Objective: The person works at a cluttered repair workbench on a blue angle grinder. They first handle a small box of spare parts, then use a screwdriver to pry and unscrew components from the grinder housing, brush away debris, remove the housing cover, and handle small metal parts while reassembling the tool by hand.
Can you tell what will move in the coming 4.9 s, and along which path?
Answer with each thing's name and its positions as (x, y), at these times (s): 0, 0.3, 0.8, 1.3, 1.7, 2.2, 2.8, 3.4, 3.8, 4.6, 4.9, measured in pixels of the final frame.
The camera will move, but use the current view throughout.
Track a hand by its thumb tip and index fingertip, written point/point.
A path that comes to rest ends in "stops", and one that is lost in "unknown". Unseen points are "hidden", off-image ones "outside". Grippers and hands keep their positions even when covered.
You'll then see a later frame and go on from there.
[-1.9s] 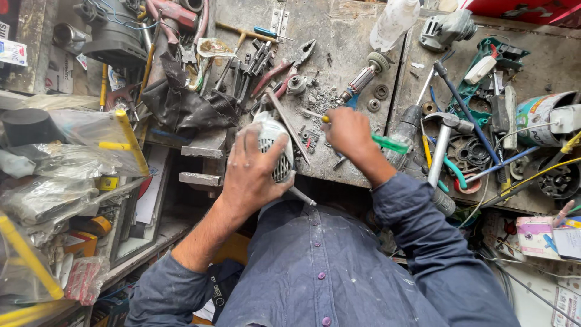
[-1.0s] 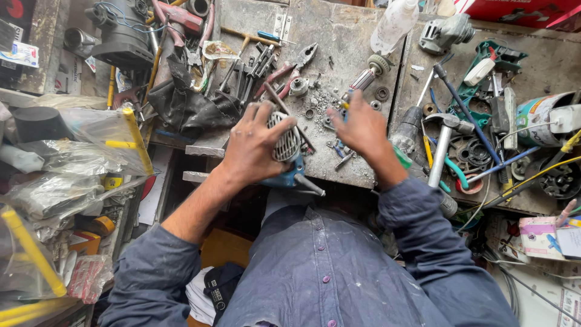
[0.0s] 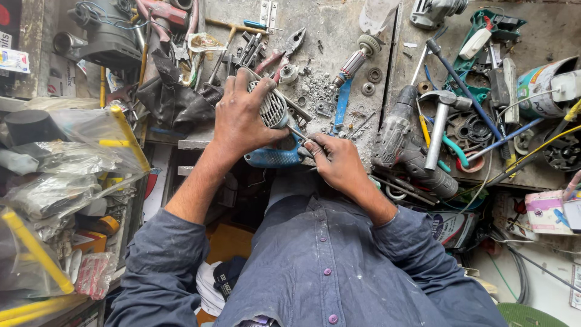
screwdriver with green handle and yellow shaft: (327, 153) (328, 150) (339, 176) (344, 166) (344, 157) (351, 151) (352, 157) (371, 160) (381, 161) (344, 163) (334, 166)
left hand: (285, 131)/(272, 86) (288, 128)/(275, 80) (286, 133)/(275, 85) (286, 133)/(276, 85) (295, 127)/(297, 94) (302, 123)/(305, 107) (298, 129)/(301, 112) (296, 130)/(297, 114) stops
right hand: (307, 145)/(309, 145) (310, 142)/(311, 139) (313, 148)/(303, 156) (321, 155)/(315, 134) (318, 143)/(321, 134) (320, 133)/(330, 133) (314, 137)/(324, 136) (327, 136)/(331, 134) (377, 128)/(369, 146) (364, 192)/(358, 175) (356, 191)/(348, 181)

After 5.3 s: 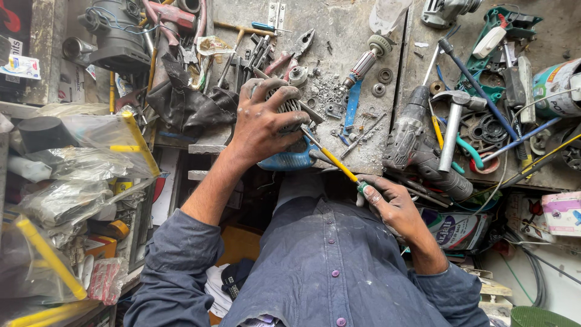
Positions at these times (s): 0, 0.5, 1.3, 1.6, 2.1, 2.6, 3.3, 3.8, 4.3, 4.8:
screwdriver with green handle and yellow shaft: (343, 168) (345, 168) (348, 168) (348, 169) (352, 166) (348, 135) (322, 109) (318, 112) (376, 116) (380, 100)
right hand: (367, 191)/(357, 181) (366, 189)/(360, 178) (363, 193)/(373, 180) (363, 189)/(368, 175) (366, 190)/(379, 177) (340, 156)/(346, 155) (298, 137)/(302, 128) (305, 142)/(308, 134) (360, 140)/(356, 137) (367, 125)/(371, 120)

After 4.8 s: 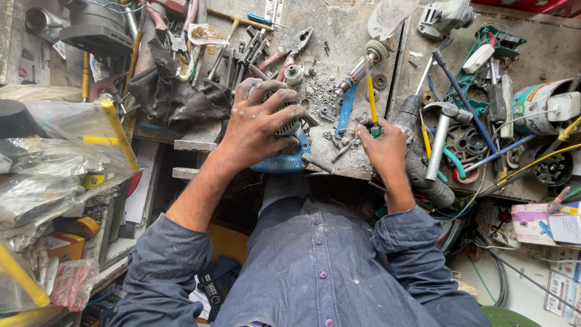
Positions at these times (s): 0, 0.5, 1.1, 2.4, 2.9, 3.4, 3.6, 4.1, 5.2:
screwdriver with green handle and yellow shaft: (372, 104) (346, 110) (309, 109) (341, 118) (334, 143) (330, 135) (331, 131) (326, 123) (337, 117)
left hand: (293, 145)/(303, 112) (295, 143)/(304, 112) (297, 140)/(303, 113) (294, 139)/(302, 128) (294, 138)/(301, 127) stops
right hand: (358, 128)/(362, 123) (345, 125)/(355, 120) (303, 142)/(308, 133) (315, 140)/(315, 135) (302, 157)/(309, 146) (305, 143)/(312, 133) (307, 141)/(311, 130) (306, 138)/(308, 129) (319, 136)/(321, 125)

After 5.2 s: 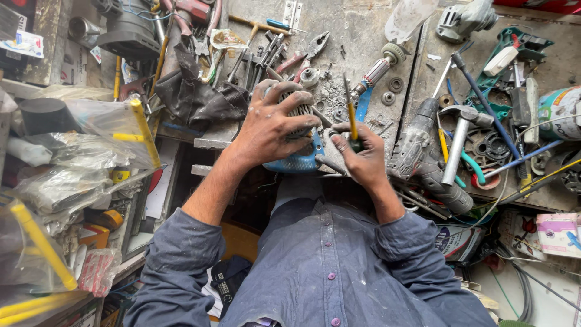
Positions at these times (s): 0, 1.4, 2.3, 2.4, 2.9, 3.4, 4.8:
left hand: (307, 141)/(317, 124) (305, 144)/(318, 103) (308, 143)/(316, 104) (309, 142)/(317, 103) (302, 142)/(316, 104) (306, 141)/(318, 102) (307, 140)/(319, 109)
right hand: (334, 139)/(336, 128) (304, 139)/(310, 129) (311, 137)/(316, 130) (311, 138)/(315, 130) (311, 137)/(316, 128) (313, 135)/(315, 129) (360, 139)/(361, 133)

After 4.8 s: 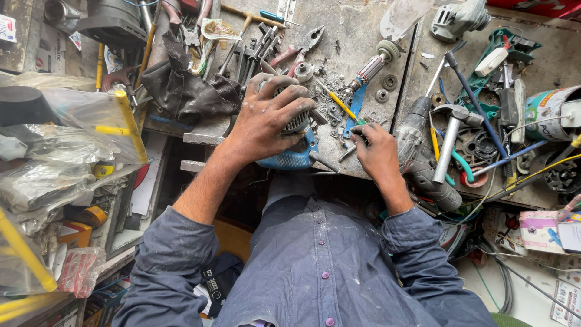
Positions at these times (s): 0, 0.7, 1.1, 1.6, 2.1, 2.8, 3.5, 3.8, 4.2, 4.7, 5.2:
left hand: (300, 137)/(314, 105) (300, 136)/(314, 102) (297, 137)/(313, 101) (298, 140)/(314, 100) (300, 142)/(314, 102) (304, 142)/(313, 107) (300, 140)/(312, 115) (302, 140)/(312, 111) (303, 140)/(313, 111) (303, 137)/(312, 127) (302, 136)/(311, 124)
right hand: (353, 136)/(354, 130) (330, 124)/(338, 116) (310, 147)/(312, 136) (306, 140)/(308, 131) (312, 135)/(313, 128) (311, 128)/(316, 122) (311, 127)/(317, 122) (313, 128)/(314, 124) (311, 128)/(313, 123) (311, 124)/(318, 123) (361, 133)/(372, 120)

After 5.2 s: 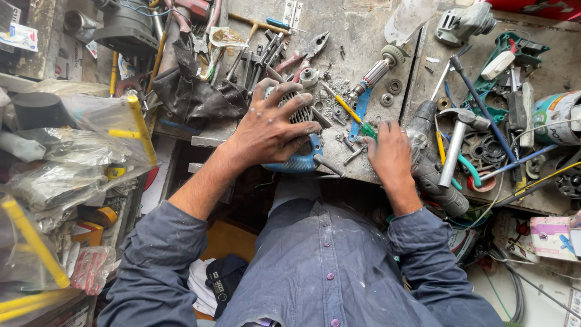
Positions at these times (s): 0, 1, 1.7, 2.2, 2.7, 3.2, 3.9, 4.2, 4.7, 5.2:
screwdriver with green handle and yellow shaft: (357, 118) (358, 175) (357, 173) (355, 171) (359, 172) (357, 170) (357, 171) (352, 175) (355, 172) (356, 170)
right hand: (366, 137)/(377, 124) (370, 194)/(377, 186) (367, 193)/(377, 183) (370, 192)/(377, 179) (370, 194)/(381, 186) (368, 192)/(381, 183) (370, 194)/(379, 182) (362, 199)/(362, 186) (366, 196)/(373, 186) (376, 183)/(370, 187)

